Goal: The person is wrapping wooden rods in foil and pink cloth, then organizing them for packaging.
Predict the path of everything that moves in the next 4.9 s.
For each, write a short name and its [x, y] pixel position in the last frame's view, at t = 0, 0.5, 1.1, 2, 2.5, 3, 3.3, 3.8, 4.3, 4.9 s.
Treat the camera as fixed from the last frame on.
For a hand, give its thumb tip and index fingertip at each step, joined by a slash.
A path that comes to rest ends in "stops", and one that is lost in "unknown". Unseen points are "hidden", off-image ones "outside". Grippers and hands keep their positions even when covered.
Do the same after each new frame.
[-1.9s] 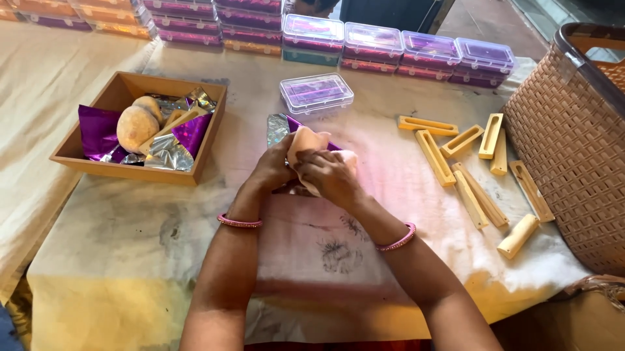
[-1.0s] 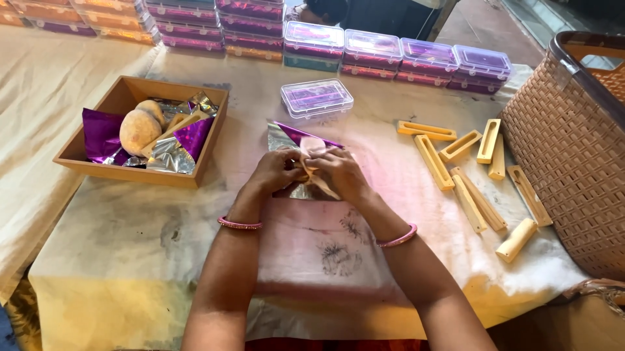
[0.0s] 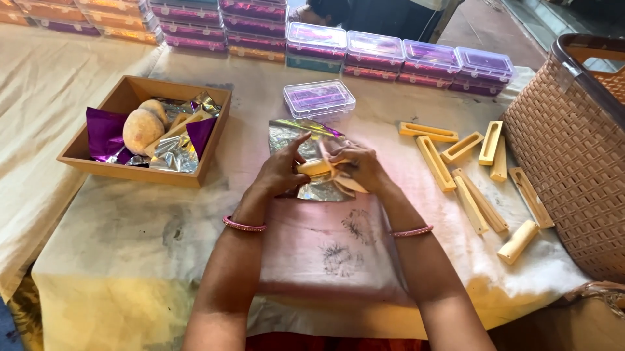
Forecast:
pale pink cloth: [339, 165] [321, 155] [341, 157] [321, 147] [346, 157] [317, 155] [348, 147] [329, 166] [323, 153] [308, 159]
wooden rod: [315, 171] [300, 169] [315, 163] [310, 170] [322, 165] [308, 170] [326, 163] [312, 170] [308, 169] hidden
left hand: [309, 183]/[310, 133] [307, 172]/[305, 158] stops
right hand: [338, 170]/[333, 159] [312, 175]/[303, 155] [336, 164]/[330, 147] [320, 166]/[312, 147] [346, 159]/[337, 146] [316, 172]/[311, 165] [354, 155]/[350, 152] [325, 169]/[316, 158] [325, 173]/[316, 157] [311, 177]/[302, 158]

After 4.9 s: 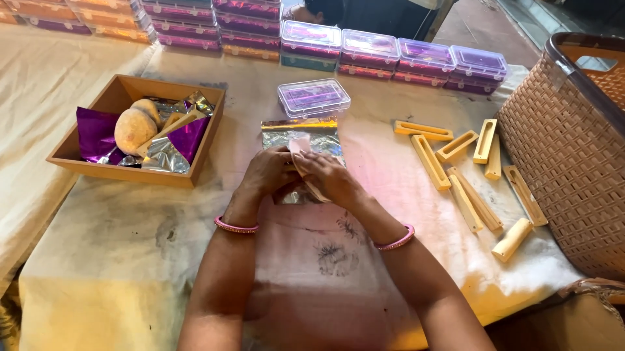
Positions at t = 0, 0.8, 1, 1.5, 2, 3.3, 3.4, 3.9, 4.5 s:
pale pink cloth: [303, 158] [303, 166] [319, 176] [320, 179] [344, 174] [360, 148] stops
purple and silver foil sheet: [304, 148] [304, 148] [304, 148] [304, 148] [304, 148] [305, 163] [307, 162] [311, 160] [312, 157]
left hand: [302, 175]/[302, 160] [305, 175]/[307, 163] [306, 174]/[308, 162] [304, 177]/[303, 163] [303, 176]/[302, 159] [302, 170]/[301, 133] [302, 170]/[301, 130] [301, 172]/[295, 127] [295, 172]/[295, 156]
right hand: [306, 177]/[297, 157] [305, 175]/[299, 154] [316, 176]/[307, 160] [316, 177]/[312, 164] [336, 168]/[334, 158] [328, 178]/[320, 173] [324, 178]/[318, 173] [327, 182]/[320, 175] [327, 163]/[326, 158]

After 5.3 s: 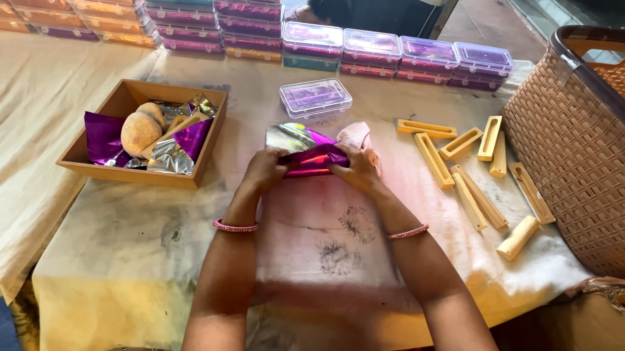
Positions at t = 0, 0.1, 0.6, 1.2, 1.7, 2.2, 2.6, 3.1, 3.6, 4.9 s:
left hand: [297, 163]/[291, 161] [296, 165]/[289, 164] [297, 165]/[291, 166] [297, 166]/[292, 166] [297, 161]/[293, 152] [308, 184]/[306, 169] [307, 189]/[305, 174] [302, 192]/[307, 177] [303, 194]/[308, 178] [307, 178]/[303, 171]
right hand: [329, 164]/[330, 150] [329, 166]/[329, 158] [341, 154]/[339, 151] [315, 173]/[316, 170] [319, 183]/[318, 167] [325, 184]/[321, 168] [339, 151]/[344, 140] [328, 188]/[321, 172] [327, 192]/[320, 178] [329, 175]/[329, 172]

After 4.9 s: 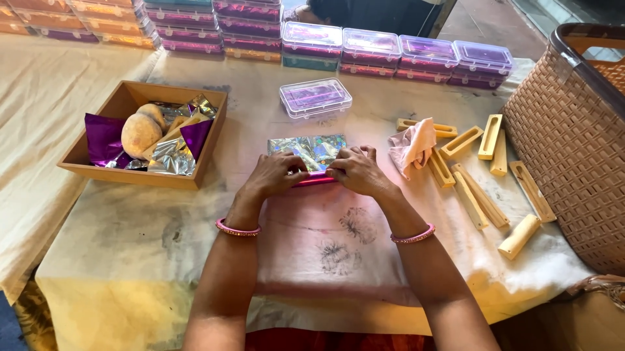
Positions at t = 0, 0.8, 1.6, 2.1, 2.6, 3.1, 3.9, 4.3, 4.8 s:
left hand: [307, 177]/[303, 170] [310, 186]/[307, 171] [311, 178]/[308, 166] [306, 174]/[305, 168] [305, 174]/[306, 164] [303, 167]/[302, 161] [304, 166]/[307, 155] [304, 167]/[306, 158] [303, 167]/[305, 163]
right hand: [329, 174]/[329, 171] [328, 181]/[324, 172] [325, 182]/[323, 169] [324, 177]/[322, 164] [326, 174]/[325, 164] [328, 171]/[323, 163] [332, 165]/[322, 156] [328, 168]/[324, 155] [324, 169]/[322, 160]

